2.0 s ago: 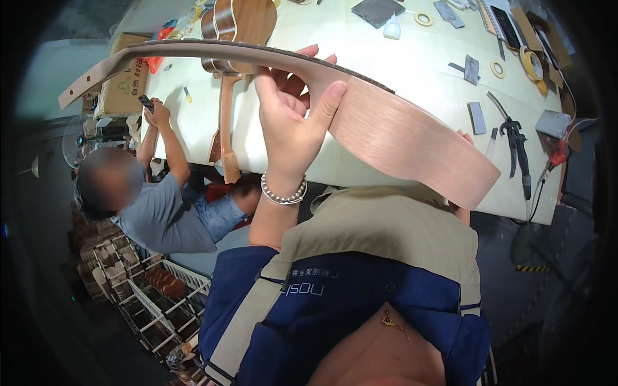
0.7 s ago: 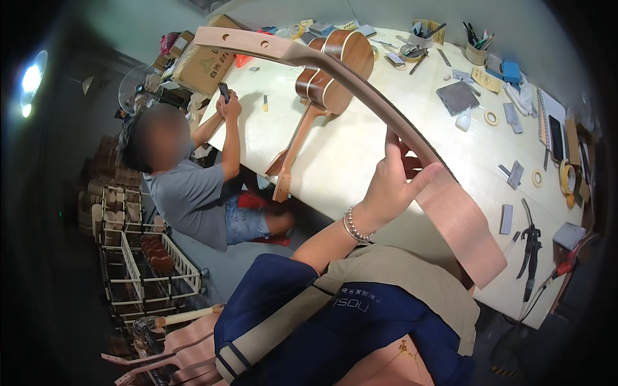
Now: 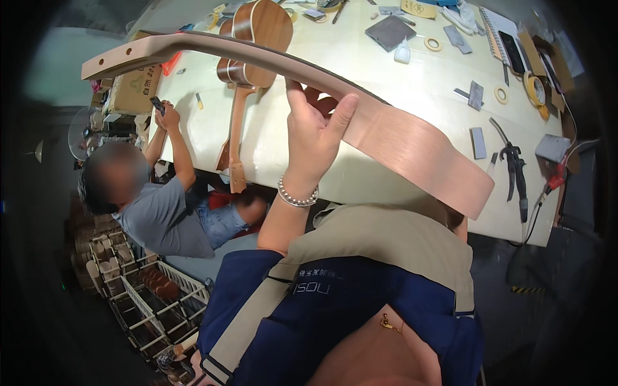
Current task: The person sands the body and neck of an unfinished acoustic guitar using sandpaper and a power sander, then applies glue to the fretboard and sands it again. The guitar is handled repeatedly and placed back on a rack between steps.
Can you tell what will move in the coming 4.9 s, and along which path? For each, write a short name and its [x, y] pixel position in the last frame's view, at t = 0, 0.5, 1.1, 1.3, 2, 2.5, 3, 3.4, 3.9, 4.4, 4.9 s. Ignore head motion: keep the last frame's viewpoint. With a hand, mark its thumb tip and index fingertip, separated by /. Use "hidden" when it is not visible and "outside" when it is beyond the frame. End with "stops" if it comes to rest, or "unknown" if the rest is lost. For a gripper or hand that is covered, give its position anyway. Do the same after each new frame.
unfinished pale wooden guitar: [401, 147] [400, 138] [350, 146] [360, 168] [368, 170] [369, 177] [368, 175] [358, 148] [383, 101] [410, 143] [418, 141]
gray rectangular sanding block: [478, 143] [478, 143] [478, 137] [473, 141] [412, 123] [403, 116] [400, 115] [476, 146] stops
left hand: [362, 103]/[309, 66] [330, 82]/[296, 64] [406, 82]/[408, 88] [424, 117]/[420, 128] [427, 119]/[416, 135] [424, 121]/[424, 141] [420, 123]/[421, 143] [416, 90]/[418, 107] [299, 10]/[306, 7] [366, 113]/[309, 52] [373, 116]/[323, 58]
right hand: [443, 194]/[449, 177] [440, 207]/[448, 189] [471, 143]/[487, 141] [462, 146]/[469, 141] [412, 155]/[404, 132] [414, 150]/[398, 131] [415, 147]/[394, 127] [475, 178]/[475, 144] [415, 181]/[434, 144] [448, 172]/[448, 146] [471, 172]/[462, 149]

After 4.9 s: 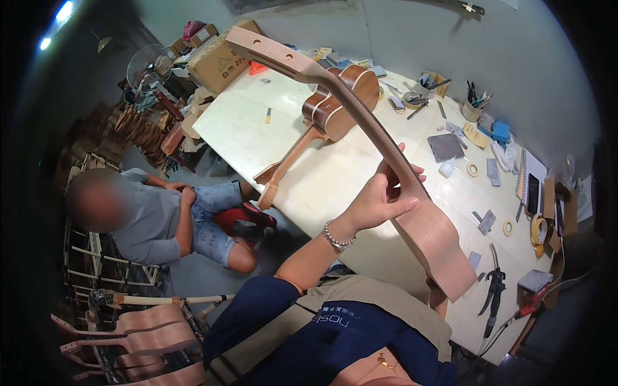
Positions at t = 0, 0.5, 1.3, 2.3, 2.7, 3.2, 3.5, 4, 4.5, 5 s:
unfinished pale wooden guitar: [432, 236] [437, 236] [434, 238] [290, 241] [269, 264] [275, 301] [247, 323] [176, 352] [166, 360] [166, 360]
unfinished pale wooden guitar: hidden hidden hidden hidden [182, 382] [182, 382] [182, 382] [182, 382] [182, 382] outside
left hand: [418, 201]/[403, 146] [382, 158]/[390, 138] [372, 162]/[385, 153] [242, 207]/[238, 194] [223, 246]/[215, 237] [232, 295]/[221, 289] [177, 326]/[150, 325] [100, 358]/[88, 362] [109, 363]/[98, 370] [124, 368]/[115, 382]
right hand: [459, 278]/[459, 260] [473, 274]/[467, 253] [473, 278]/[457, 256] [404, 234]/[377, 238] [369, 224]/[347, 237] [361, 237]/[344, 254] [348, 242]/[334, 259] [332, 232]/[321, 249] [321, 238]/[313, 254] [325, 233]/[318, 247]

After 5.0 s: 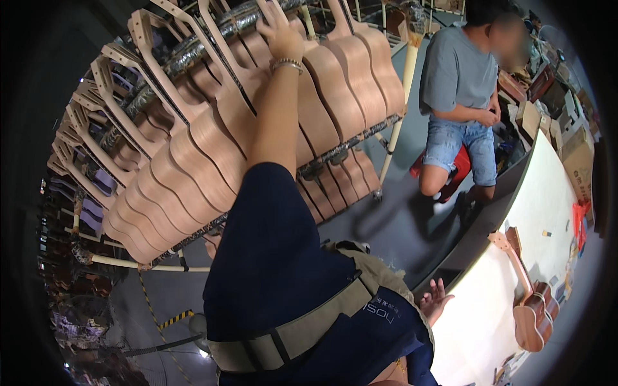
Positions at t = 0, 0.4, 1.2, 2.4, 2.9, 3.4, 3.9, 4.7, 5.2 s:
unfinished pale wooden guitar: [295, 125] [324, 108] [453, 304] [470, 333] [465, 335] [462, 338] [467, 337] [430, 335] [429, 336]
left hand: [295, 23]/[266, 8] [351, 51]/[309, 40] [519, 248]/[518, 250] [549, 316]/[538, 331] [512, 362]/[505, 359] [506, 369]/[502, 362] unknown
right hand: [455, 293]/[440, 278] [449, 288]/[433, 277] [435, 370]/[447, 352] outside outside outside outside outside outside

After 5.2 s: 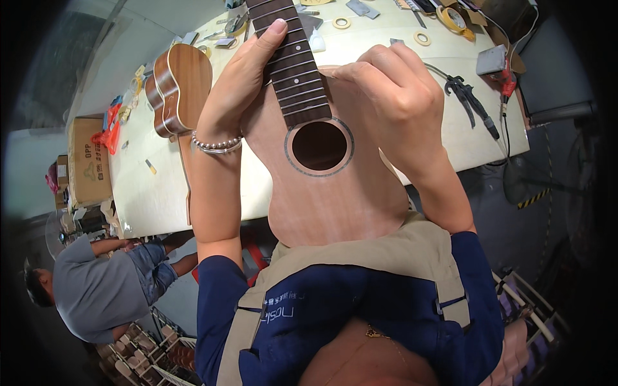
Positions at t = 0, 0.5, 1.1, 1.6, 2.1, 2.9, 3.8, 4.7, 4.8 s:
unfinished pale wooden guitar: [325, 167] [326, 165] [326, 166] [326, 164] [325, 164] [326, 162] [314, 156] [279, 117] [278, 116]
thin scraper blade: [330, 76] [328, 70] [327, 72] [338, 70] [338, 98] [331, 65] [378, 96] [444, 104] [444, 104]
left hand: [276, 19]/[304, 39] [278, 17]/[305, 40] [275, 23]/[299, 42] [280, 21]/[299, 41] [278, 24]/[299, 45] [279, 23]/[300, 43] [247, 28]/[271, 43] [155, 179]/[172, 153] [155, 179]/[173, 155]
right hand: [353, 85]/[353, 81] [350, 75]/[354, 75] [352, 83]/[355, 78] [359, 82]/[361, 77] [359, 97]/[359, 94] [352, 75]/[357, 73] [392, 107]/[388, 100] [401, 96]/[361, 79] [401, 95]/[359, 77]

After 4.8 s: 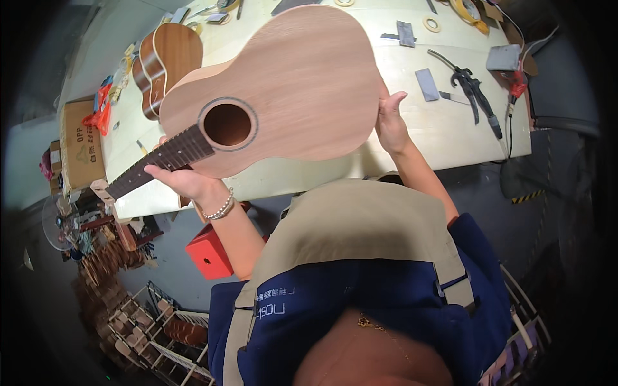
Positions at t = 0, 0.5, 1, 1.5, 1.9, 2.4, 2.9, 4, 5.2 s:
unfinished pale wooden guitar: [270, 104] [278, 105] [288, 141] [309, 110] [303, 94] [325, 96] [319, 102] [263, 178] [268, 174]
left hand: [145, 170]/[161, 143] [154, 150]/[171, 124] [152, 152]/[175, 131] [190, 165]/[160, 119] [205, 156]/[148, 107] [255, 125]/[196, 83] [262, 137]/[203, 107] [205, 233]/[208, 215] [182, 213]/[180, 206]
right hand: [407, 90]/[363, 63] [391, 74]/[362, 66] [396, 88]/[374, 103] [380, 122]/[368, 104] [359, 123]/[360, 97] [344, 138]/[343, 115] [345, 141]/[343, 118] [323, 178]/[300, 115] [330, 152]/[314, 101]

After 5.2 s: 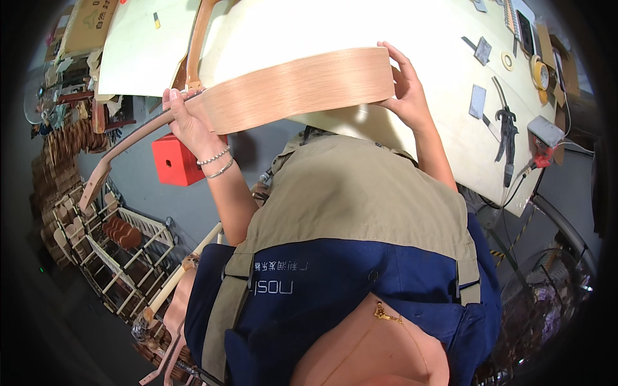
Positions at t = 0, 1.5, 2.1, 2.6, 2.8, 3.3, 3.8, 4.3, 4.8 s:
unfinished pale wooden guitar: [295, 89] [424, 55] [421, 42] [453, 34] [446, 23] [448, 30] [445, 21] [444, 22] [435, 17]
gray rectangular sanding block: [477, 101] [477, 101] [475, 93] [473, 68] [448, 41] [468, 16] [471, 17] [465, 17] [462, 5]
left hand: [171, 94]/[171, 88] [449, 13]/outside outside outside outside outside outside outside outside
right hand: [369, 101]/[381, 45] [394, 95]/[425, 47] [470, 86]/[484, 96] [472, 69]/[485, 55] [411, 50]/[444, 21] [437, 41]/[458, 5] [439, 36]/[458, 15] [438, 40]/[451, 28] [437, 39]/[449, 22]

